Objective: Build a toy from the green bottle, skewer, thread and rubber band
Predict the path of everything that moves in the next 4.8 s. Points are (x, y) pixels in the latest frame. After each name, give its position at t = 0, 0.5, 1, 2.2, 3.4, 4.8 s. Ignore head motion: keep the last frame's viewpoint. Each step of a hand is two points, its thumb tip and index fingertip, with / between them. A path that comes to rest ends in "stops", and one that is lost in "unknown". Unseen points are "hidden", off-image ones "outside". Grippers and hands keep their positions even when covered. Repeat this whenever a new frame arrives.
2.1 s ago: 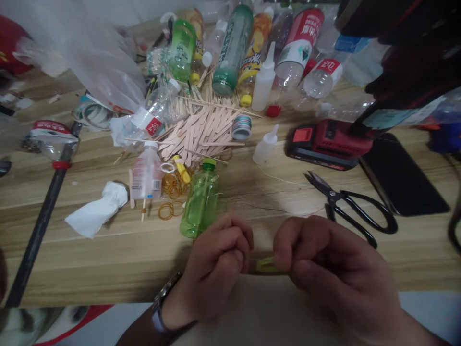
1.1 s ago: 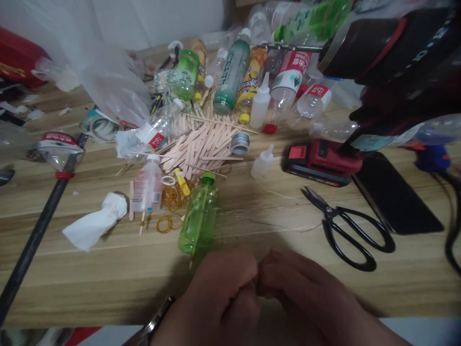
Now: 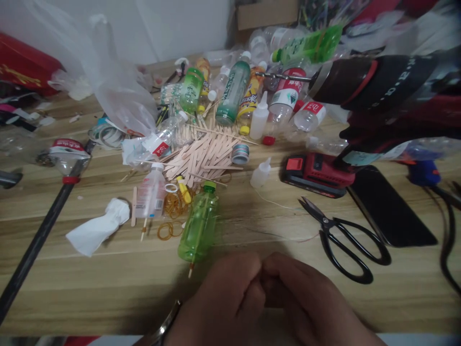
left hand: (251, 283)/(258, 297) (258, 273)/(255, 281) (249, 268)/(259, 278) (268, 260)/(265, 275) (267, 291)/(260, 297) (269, 263)/(258, 270)
right hand: (284, 293)/(260, 292) (281, 264)/(273, 278) (292, 272)/(282, 285) (279, 276)/(271, 295) (276, 290)/(265, 304) (277, 260)/(271, 263)

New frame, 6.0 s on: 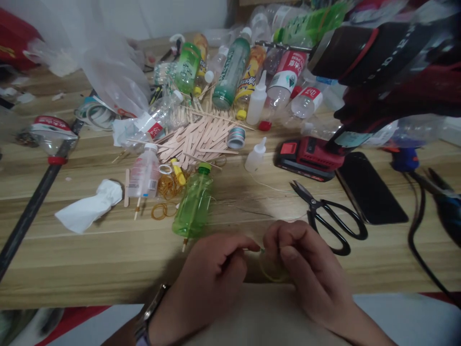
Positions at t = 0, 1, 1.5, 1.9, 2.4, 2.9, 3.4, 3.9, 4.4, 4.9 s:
green plastic ring: (272, 266) (262, 249) (262, 251) (256, 262) (257, 254) (259, 249) (260, 245) (259, 244) (251, 231) (256, 238)
short piece of thin thread: hidden hidden hidden hidden hidden hidden hidden (268, 248) (258, 235) hidden
left hand: (238, 254)/(258, 254) (241, 268)/(261, 269) (229, 262)/(255, 265) (230, 263)/(253, 274) (233, 260)/(255, 269) (248, 260)/(259, 262) (248, 258)/(259, 262) (256, 254)/(255, 256) (254, 235)/(248, 241) (259, 242)/(259, 244)
right hand: (283, 241)/(284, 260) (278, 268)/(284, 291) (274, 282)/(269, 296) (265, 285)/(257, 290) (268, 279)/(263, 289) (266, 275)/(258, 289) (269, 268)/(271, 287) (283, 237)/(283, 253) (269, 232)/(270, 248) (255, 235)/(254, 242)

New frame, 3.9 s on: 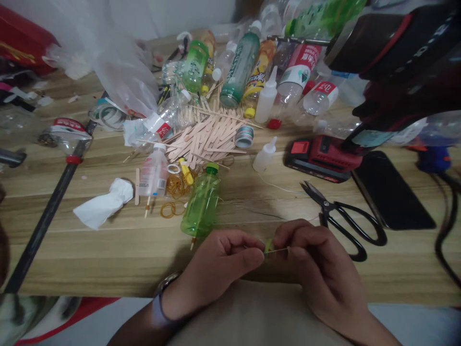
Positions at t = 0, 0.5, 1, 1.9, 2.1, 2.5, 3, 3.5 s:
green plastic ring: (269, 247) (259, 233) (265, 240) (263, 257) (264, 260) (253, 238) (246, 227) (248, 228)
glue bottle with yellow-green label: (264, 157) (264, 157) (264, 157) (264, 157) (264, 157) (264, 157) (268, 163) (307, 230)
short piece of thin thread: (277, 251) (267, 238) hidden hidden hidden hidden hidden hidden
left hand: (265, 256)/(264, 259) (263, 238)/(256, 243) (269, 244)/(268, 246) (279, 260)/(260, 267) (279, 266)/(260, 270) (258, 239)/(247, 245) (244, 225)/(240, 229) (244, 225)/(243, 229)
right hand: (293, 241)/(294, 258) (278, 235)/(280, 251) (263, 237)/(263, 244) (257, 256)/(265, 261) (259, 260)/(268, 261) (269, 198)/(275, 194) (257, 171)/(266, 167) (323, 230)/(303, 215)

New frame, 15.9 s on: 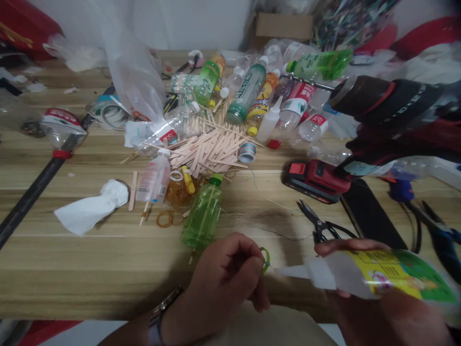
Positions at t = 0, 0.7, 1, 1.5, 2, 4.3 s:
green plastic ring: (264, 259) (268, 262) (265, 261) (254, 250) (258, 255) (252, 250)
glue bottle with yellow-green label: hidden (349, 269) (365, 277) (332, 261) (319, 261) hidden
left hand: (270, 262)/(258, 268) (271, 264)/(265, 273) (267, 264)/(261, 271) (253, 254)/(251, 263) (252, 267)/(253, 273) (245, 271)/(263, 273)

